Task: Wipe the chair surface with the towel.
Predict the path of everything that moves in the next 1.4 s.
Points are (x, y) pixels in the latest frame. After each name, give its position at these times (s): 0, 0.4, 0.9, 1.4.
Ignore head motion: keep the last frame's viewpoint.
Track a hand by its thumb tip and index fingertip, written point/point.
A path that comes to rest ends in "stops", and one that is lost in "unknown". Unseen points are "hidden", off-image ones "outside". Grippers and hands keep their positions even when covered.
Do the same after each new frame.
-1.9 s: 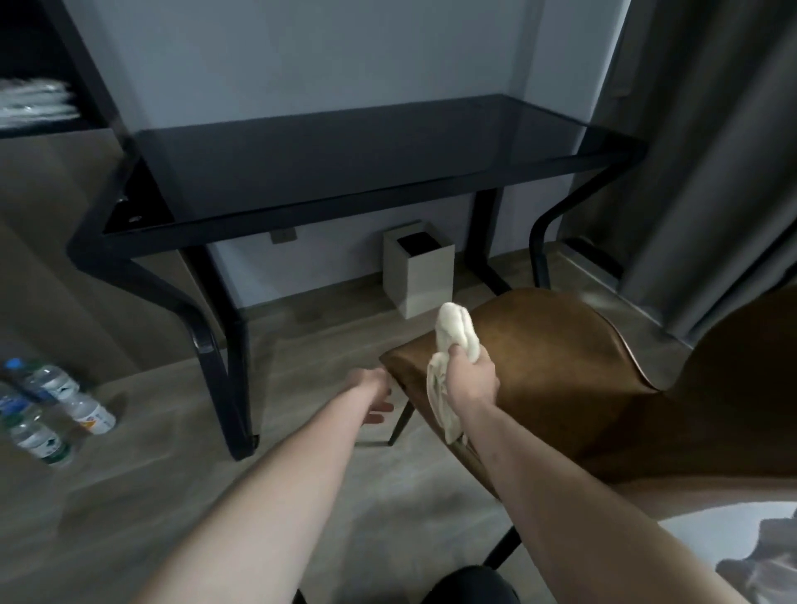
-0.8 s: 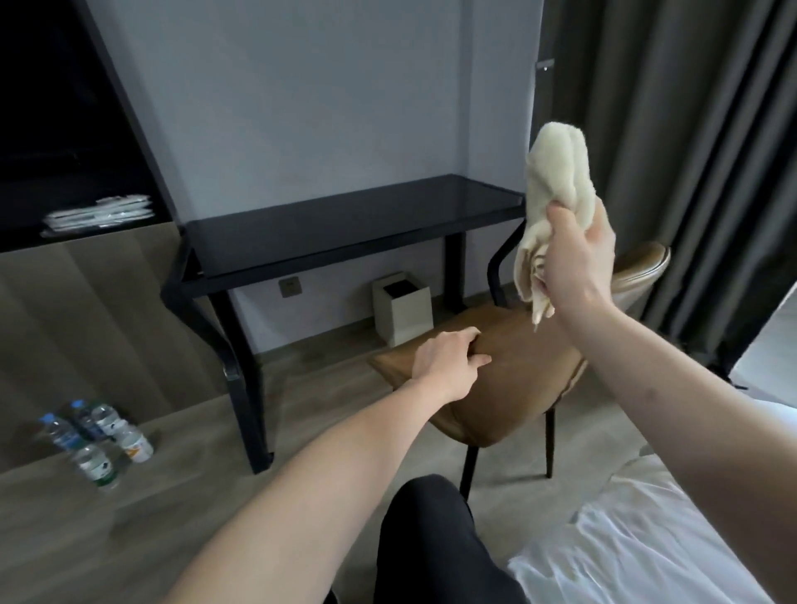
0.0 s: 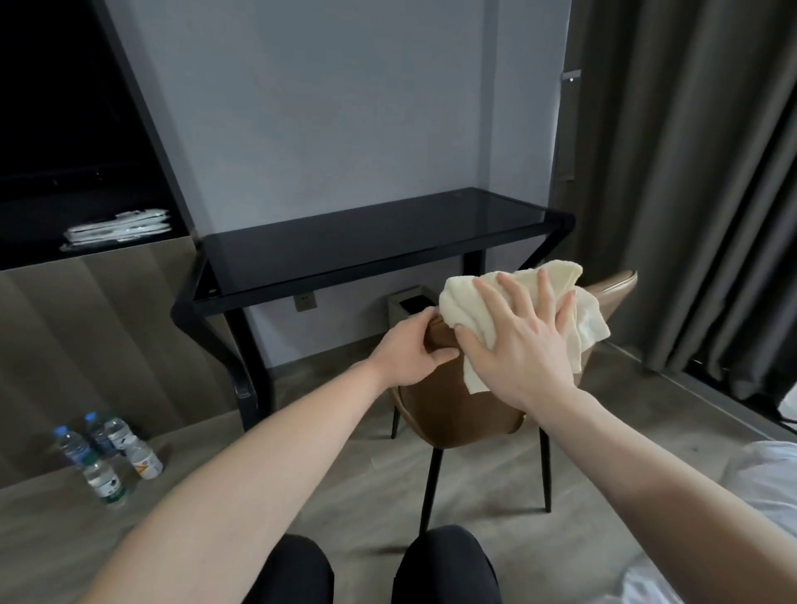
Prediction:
cream towel: (523, 311) (564, 285) (525, 299) (623, 273)
brown leather chair: (473, 389) (491, 368) (479, 375) (501, 366)
right hand: (464, 321)/(479, 280) (569, 280)/(562, 274) (500, 306)/(513, 282) (644, 268)/(642, 256)

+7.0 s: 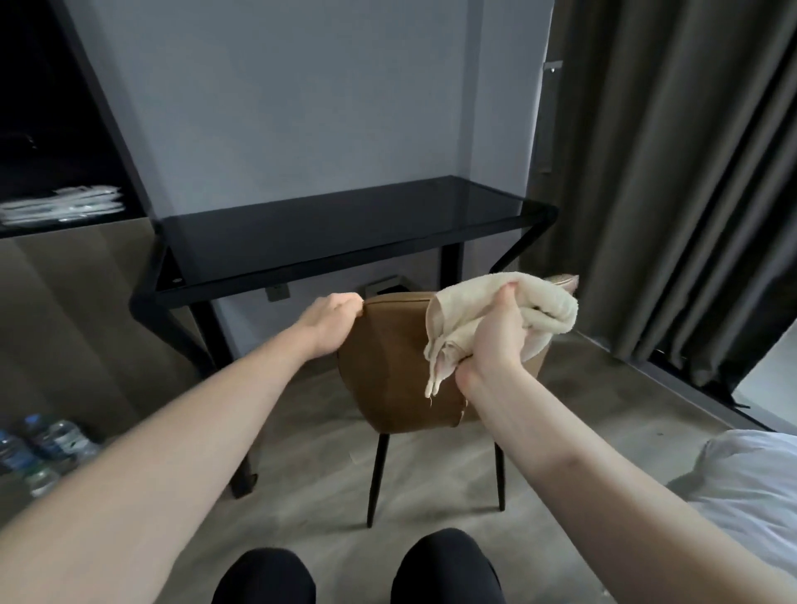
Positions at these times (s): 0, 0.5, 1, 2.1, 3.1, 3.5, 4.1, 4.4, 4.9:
cream towel: hidden (478, 395) (505, 340) (521, 321) (496, 361) (491, 373) (484, 389) (463, 388) (523, 384)
brown leather chair: (421, 364) (449, 344) (436, 355) (439, 354) (453, 341) (463, 343) (460, 340) (454, 342) (459, 327)
left hand: (357, 298)/(358, 324) (450, 277)/(418, 311) (440, 272)/(414, 307) (437, 276)/(413, 303) (435, 277)/(414, 303) (438, 279)/(417, 308) (436, 276)/(415, 303) (437, 276)/(415, 303) (443, 273)/(419, 307)

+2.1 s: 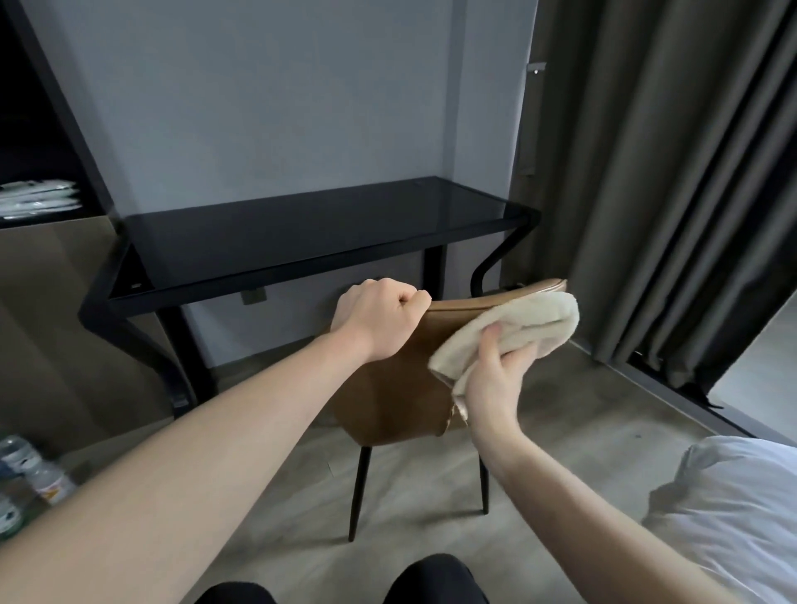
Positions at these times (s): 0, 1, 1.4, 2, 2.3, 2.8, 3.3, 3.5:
cream towel: (508, 334) (482, 374) (476, 386) (469, 402) (446, 401) (508, 394) (412, 432) (424, 432)
brown leather chair: (421, 371) (437, 357) (446, 360) (444, 356) (438, 358) (442, 341) (439, 353) (439, 352)
right hand: (495, 321)/(527, 326) (477, 357)/(474, 361) unknown

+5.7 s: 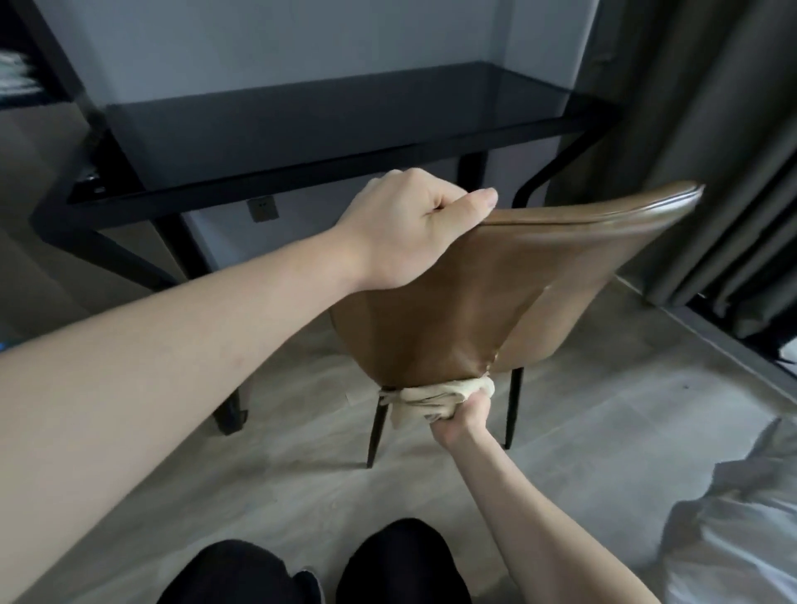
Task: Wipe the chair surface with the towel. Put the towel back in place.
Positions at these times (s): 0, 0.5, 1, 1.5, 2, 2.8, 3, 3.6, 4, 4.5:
cream towel: hidden (546, 361) (551, 357) (558, 353) (565, 348) (369, 392) (244, 385) outside outside outside

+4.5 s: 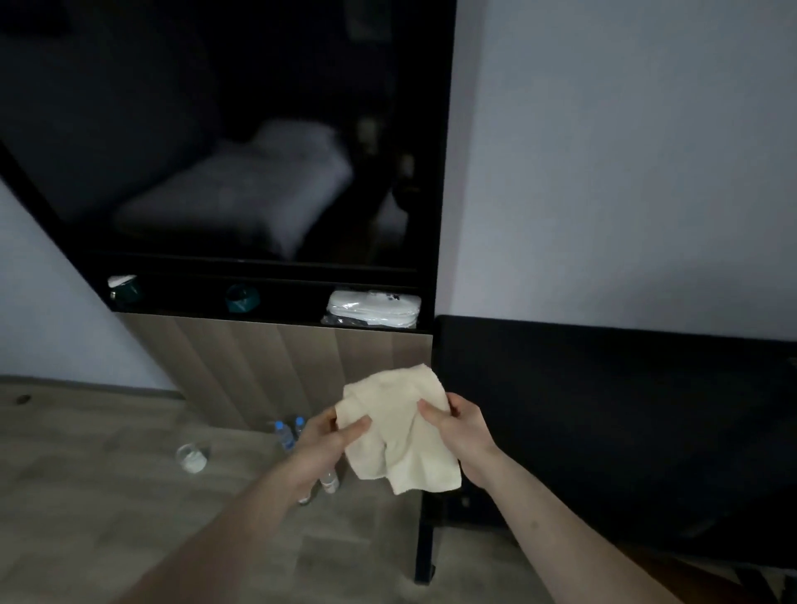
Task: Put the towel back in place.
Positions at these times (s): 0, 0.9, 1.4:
cream towel: (396, 427) (290, 325) (289, 308)
left hand: (373, 419)/(365, 412) (262, 319)/(264, 310) (276, 316)/(282, 303)
right hand: (418, 402)/(423, 401) (312, 323)/(312, 313) (304, 312)/(307, 293)

